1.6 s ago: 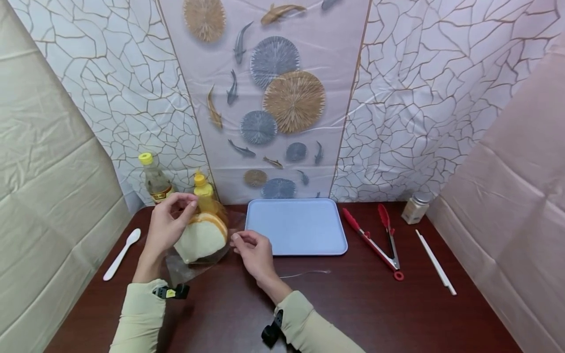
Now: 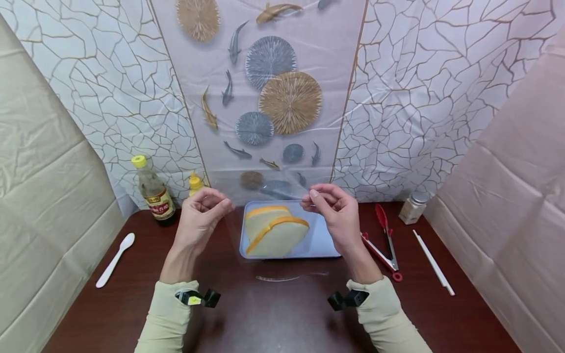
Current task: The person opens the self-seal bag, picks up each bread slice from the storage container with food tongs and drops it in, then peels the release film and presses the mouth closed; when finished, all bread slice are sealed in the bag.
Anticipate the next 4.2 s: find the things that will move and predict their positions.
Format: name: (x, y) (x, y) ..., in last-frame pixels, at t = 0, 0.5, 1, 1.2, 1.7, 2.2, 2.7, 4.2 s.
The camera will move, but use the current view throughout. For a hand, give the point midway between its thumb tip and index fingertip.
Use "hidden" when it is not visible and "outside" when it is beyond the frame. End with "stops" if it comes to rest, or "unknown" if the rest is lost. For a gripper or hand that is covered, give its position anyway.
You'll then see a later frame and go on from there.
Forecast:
clear self-seal bag with bread slices: (272, 226) (272, 228) (273, 233) (274, 234) (270, 236) (272, 237) (272, 232) (194, 265)
left hand: (232, 200) (234, 195) (234, 200) (231, 202) (228, 200) (239, 205) (237, 203) (181, 220)
right hand: (316, 192) (317, 192) (320, 193) (321, 196) (322, 202) (316, 205) (314, 201) (235, 222)

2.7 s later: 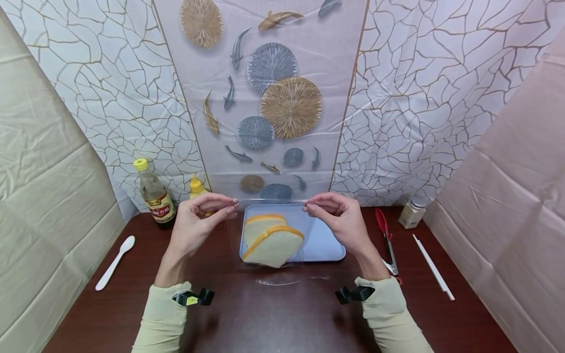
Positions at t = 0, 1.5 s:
clear self-seal bag with bread slices: (273, 235) (194, 268)
left hand: (238, 206) (182, 223)
right hand: (314, 205) (235, 225)

